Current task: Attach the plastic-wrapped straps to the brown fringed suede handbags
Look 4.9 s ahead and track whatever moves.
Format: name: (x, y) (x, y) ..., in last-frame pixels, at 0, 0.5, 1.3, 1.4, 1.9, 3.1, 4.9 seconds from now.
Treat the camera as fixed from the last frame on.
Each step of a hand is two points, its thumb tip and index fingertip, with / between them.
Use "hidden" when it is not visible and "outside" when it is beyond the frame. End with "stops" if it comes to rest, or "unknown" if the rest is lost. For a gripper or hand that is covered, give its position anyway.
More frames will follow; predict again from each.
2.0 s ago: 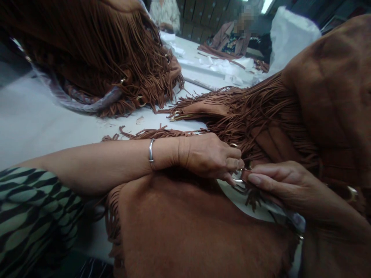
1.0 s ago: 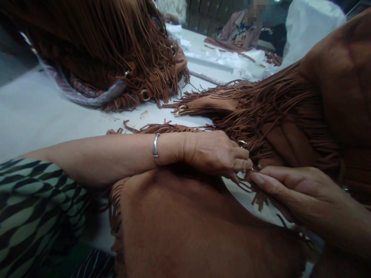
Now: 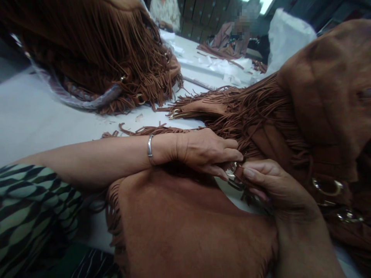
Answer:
brown fringed suede handbag: (188, 224) (184, 223) (189, 218) (188, 218) (185, 217) (186, 218) (187, 221)
plastic-wrapped strap: (246, 179) (258, 195) (246, 173) (245, 172) (245, 175) (250, 173) (255, 185)
left hand: (229, 180)/(235, 162) (228, 178)/(228, 162) (229, 169)/(224, 164) (228, 169)/(224, 164) (230, 171)/(227, 159) (233, 168)/(226, 155) (234, 172)/(226, 170)
right hand: (243, 169)/(249, 188) (238, 167)/(242, 180) (231, 175)/(232, 173) (233, 174)/(232, 173) (235, 174)/(236, 180) (238, 171)/(237, 177) (243, 182)/(238, 184)

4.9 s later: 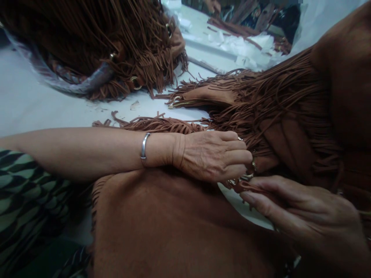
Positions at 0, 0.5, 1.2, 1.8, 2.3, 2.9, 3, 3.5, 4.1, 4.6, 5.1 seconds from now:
brown fringed suede handbag: (180, 225) (181, 226) (179, 227) (176, 230) (178, 229) (186, 232) (186, 233) (185, 236) (181, 233) (181, 235) (184, 238)
plastic-wrapped strap: (264, 193) (262, 191) (260, 188) (259, 186) (258, 184) (255, 182) (255, 183) (245, 185) (253, 183) (254, 190) (247, 194)
left hand: (239, 176)/(230, 171) (237, 169)/(232, 164) (244, 175)/(230, 160) (240, 170)/(232, 158) (242, 178)/(230, 155) (244, 177)/(232, 155) (244, 177)/(232, 156) (236, 177)/(228, 160) (235, 168)/(227, 157) (237, 171)/(228, 164) (236, 174)/(227, 163)

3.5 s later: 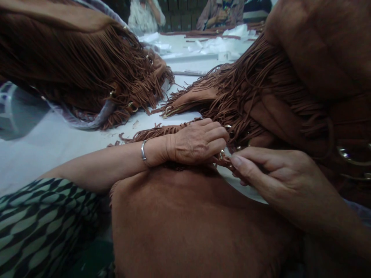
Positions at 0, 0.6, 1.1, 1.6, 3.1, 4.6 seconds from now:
plastic-wrapped strap: (231, 164) (244, 161) (243, 167) (237, 172) (245, 147) (240, 142)
left hand: (226, 160)/(220, 148) (225, 153)/(219, 146) (226, 154)/(221, 152) (226, 157)/(220, 151) (228, 154)/(226, 139) (221, 144)/(218, 136)
right hand: (235, 158)/(244, 180) (242, 161)/(234, 158) (243, 164)/(236, 168) (238, 173)/(232, 178) (243, 138)/(248, 155) (234, 153)/(243, 159)

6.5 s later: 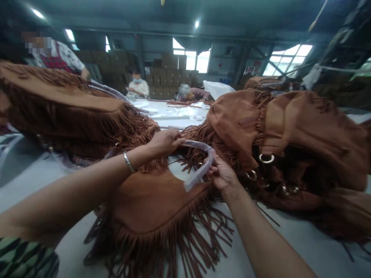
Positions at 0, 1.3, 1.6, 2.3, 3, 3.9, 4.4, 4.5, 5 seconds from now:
brown fringed suede handbag: (152, 201) hidden (160, 201) (161, 202) (136, 202) (135, 202) (137, 209) (137, 208) (137, 205)
plastic-wrapped strap: (208, 150) (200, 150) (199, 149) (213, 163) (177, 157) (182, 164) (184, 166) (183, 165) (186, 169)
right hand: (209, 148)/(210, 158) (187, 189)/(180, 187) (192, 181)/(188, 184) (234, 152)/(232, 155) (194, 171)/(196, 171) (189, 181)/(196, 180) (185, 180)/(192, 179) (185, 179)/(193, 179) (191, 179)/(197, 179)

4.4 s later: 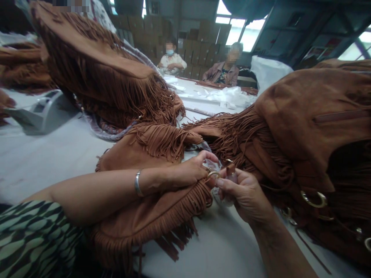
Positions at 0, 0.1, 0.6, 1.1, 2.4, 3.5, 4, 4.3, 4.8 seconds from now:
plastic-wrapped strap: (214, 161) (214, 159) (217, 165) (224, 173) stops
left hand: (221, 180)/(217, 163) (220, 181)/(217, 171) (211, 176)/(221, 188) (212, 172)/(223, 185) (219, 172)/(213, 194) (215, 183)/(208, 198) (215, 185)/(205, 197) (219, 186)/(204, 197) (216, 183)/(202, 193)
right hand: (215, 179)/(222, 179) (215, 178)/(222, 179) (223, 181)/(229, 181) (236, 172)/(231, 178) (221, 193)/(225, 204) (219, 198)/(229, 210) (218, 199)/(224, 210) (217, 197)/(222, 208) (216, 193)/(220, 201)

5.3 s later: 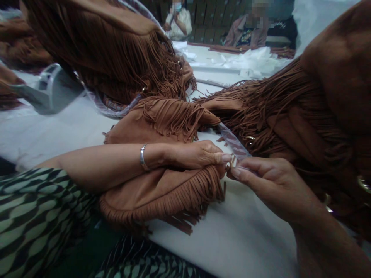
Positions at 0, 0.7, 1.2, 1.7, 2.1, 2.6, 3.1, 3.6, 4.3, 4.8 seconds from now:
plastic-wrapped strap: (241, 151) (246, 151) (236, 150) (238, 151) (244, 154) (245, 149) (246, 150) (247, 152) (246, 146) (243, 143)
left hand: (246, 157)/(221, 174) (233, 163)/(214, 168) (235, 159)/(220, 168) (231, 170)/(215, 172) (234, 169)/(221, 176) (231, 154)/(222, 165) (243, 184)/(229, 190) (250, 182)/(223, 183) (250, 173)/(231, 178) (251, 174)/(243, 183)
right hand: (236, 167)/(243, 184) (239, 173)/(237, 181) (239, 167)/(237, 172) (239, 173)/(236, 175) (235, 180)/(238, 188) (233, 167)/(234, 179) unknown

